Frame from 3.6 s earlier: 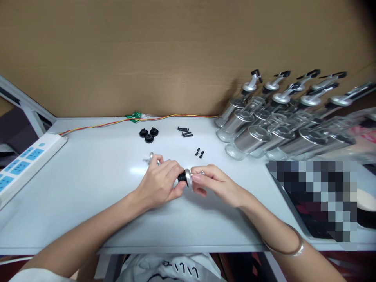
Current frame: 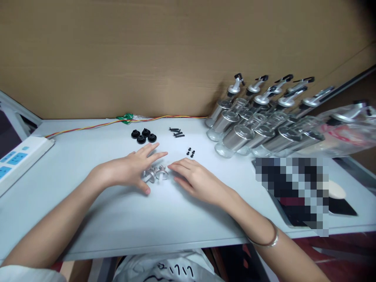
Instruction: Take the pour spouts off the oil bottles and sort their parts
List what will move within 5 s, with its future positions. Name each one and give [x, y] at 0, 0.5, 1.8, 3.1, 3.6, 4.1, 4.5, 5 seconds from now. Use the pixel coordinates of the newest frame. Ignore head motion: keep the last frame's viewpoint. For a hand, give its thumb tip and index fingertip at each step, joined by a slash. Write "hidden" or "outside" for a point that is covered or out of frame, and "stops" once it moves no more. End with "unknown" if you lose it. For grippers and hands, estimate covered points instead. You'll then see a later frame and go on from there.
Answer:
glass oil bottle with steel sleeve: [305, 140] [305, 140] hidden hidden [268, 160] [192, 173] [192, 175] [189, 179]
silver metal pour spout: [345, 116] [345, 116] [345, 116] hidden outside [205, 156] [202, 156] [192, 161]
black spout lever: [360, 103] [360, 103] [360, 103] hidden outside [208, 146] [206, 146] [195, 152]
left hand: [151, 192]/[165, 154] [142, 186]/[158, 158] [205, 259]/[213, 214] [204, 256]/[213, 215] [204, 258]/[211, 219] [188, 210]/[186, 194] [199, 172]/[199, 151] [194, 169]/[198, 150]
right hand: [175, 178]/[166, 170] [174, 181]/[168, 174] [288, 126]/[309, 105] unknown

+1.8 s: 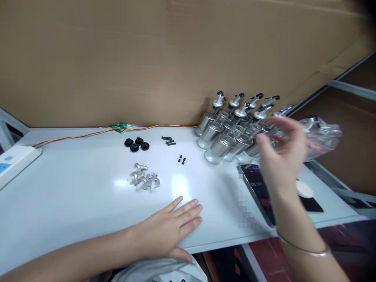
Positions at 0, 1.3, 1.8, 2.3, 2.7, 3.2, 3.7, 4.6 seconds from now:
glass oil bottle with steel sleeve: hidden hidden [239, 164] [182, 180] [183, 182] [181, 187] [180, 187] [181, 180]
silver metal pour spout: [308, 125] hidden [297, 125] [193, 163] [191, 164] [183, 168] [183, 165] [194, 146]
black rubber stopper: hidden hidden [282, 135] hidden hidden hidden hidden [192, 155]
black spout lever: [314, 118] hidden [324, 101] [196, 155] [193, 154] [184, 160] [183, 155] [199, 133]
left hand: [196, 264]/[204, 220] [196, 262]/[203, 220] [196, 264]/[202, 224] [180, 215]/[177, 198] [188, 178]/[188, 159] [183, 175]/[187, 158] [184, 174]/[189, 159] [183, 176]/[189, 163]

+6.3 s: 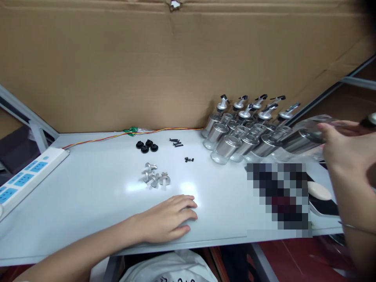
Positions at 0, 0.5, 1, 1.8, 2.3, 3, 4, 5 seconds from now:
silver metal pour spout: hidden hidden [274, 127] [175, 157] [174, 168] [187, 206] [177, 173] [168, 156]
black rubber stopper: hidden hidden hidden [172, 165] [167, 173] [178, 210] [170, 173] [160, 156]
black spout lever: hidden hidden [290, 125] [177, 150] [180, 162] [191, 168] [180, 145] [180, 145]
small black spout cap: hidden hidden hidden hidden hidden [192, 192] hidden [191, 150]
left hand: [188, 229]/[196, 222] [188, 227]/[198, 216] [186, 207]/[193, 192] [173, 151]/[174, 167] [188, 174]/[171, 175] [196, 226]/[188, 216] [182, 182]/[176, 175] [169, 160]/[168, 154]

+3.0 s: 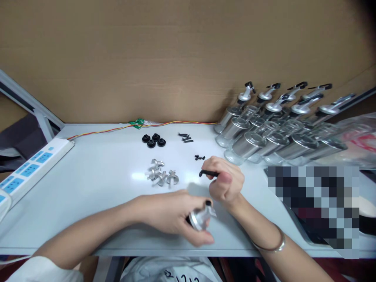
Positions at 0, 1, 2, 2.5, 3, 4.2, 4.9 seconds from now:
silver metal pour spout: [201, 217] [187, 174] [177, 154] stops
black rubber stopper: [190, 220] [179, 174] [169, 153] stops
black spout lever: [209, 173] [192, 142] stops
small black spout cap: [209, 204] hidden [207, 150] [205, 154] hidden hidden hidden
left hand: [212, 245]/[202, 229] [193, 185]/[186, 175] [179, 158]/[177, 151] stops
right hand: [221, 178]/[204, 182] [197, 152]/[192, 156] [209, 148]/[208, 146] [208, 154]/[205, 155] [200, 159]/[200, 159] [203, 156]/[200, 152] [202, 161]/[198, 161]

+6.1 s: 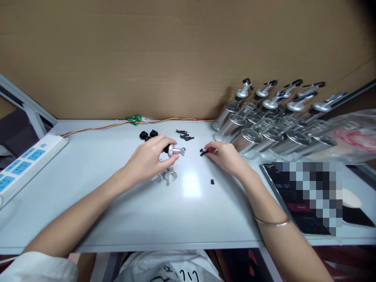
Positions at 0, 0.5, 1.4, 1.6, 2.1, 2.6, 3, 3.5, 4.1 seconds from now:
silver metal pour spout: [175, 150] [176, 152] [177, 153] [176, 153] [174, 152] [193, 155] [200, 159] [197, 162] [195, 157]
black rubber stopper: [166, 149] [167, 150] [167, 151] [168, 151] [166, 151] [186, 155] [194, 158] [190, 162] [189, 156]
small black spout cap: [212, 182] [214, 169] [202, 154] [201, 155] [203, 159] hidden hidden hidden hidden
left hand: [176, 155]/[175, 147] [176, 156]/[175, 149] [178, 157]/[176, 150] [177, 157]/[175, 149] [176, 160]/[173, 150] [189, 161]/[185, 154] [196, 161]/[188, 161] [191, 164]/[187, 162] [188, 152]/[183, 157]
right hand: [210, 153]/[205, 152] [217, 173]/[216, 175] [203, 155]/[199, 154] [204, 156]/[200, 158] [201, 162]/[201, 158] [193, 158]/[189, 159] [200, 150]/[208, 167] [198, 154]/[207, 172] [198, 156]/[202, 174]

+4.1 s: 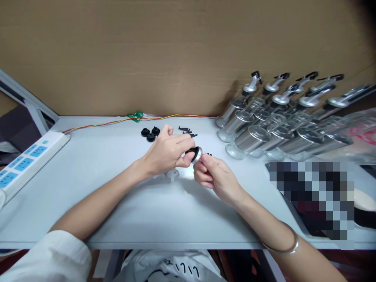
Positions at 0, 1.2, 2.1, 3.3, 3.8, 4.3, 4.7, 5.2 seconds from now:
silver metal pour spout: [199, 155] [210, 148] [187, 157] [170, 180] [170, 180] [170, 180] [170, 180] hidden
black rubber stopper: [192, 154] [170, 134] [140, 139] stops
glass oil bottle with steel sleeve and pour spout: [265, 118] [265, 118] [265, 118] [263, 116] [256, 126] [240, 145] [197, 168] [195, 172]
left hand: [192, 150]/[186, 155] [167, 132]/[161, 141] [166, 170]/[163, 150] [163, 175]/[167, 158] [159, 169]/[162, 151] [165, 167]/[167, 149] [184, 170]/[187, 152] [209, 163]/[211, 151]
right hand: [202, 154]/[206, 172] [218, 146]/[211, 165] [189, 161]/[187, 162] [283, 98]/[313, 74] unknown

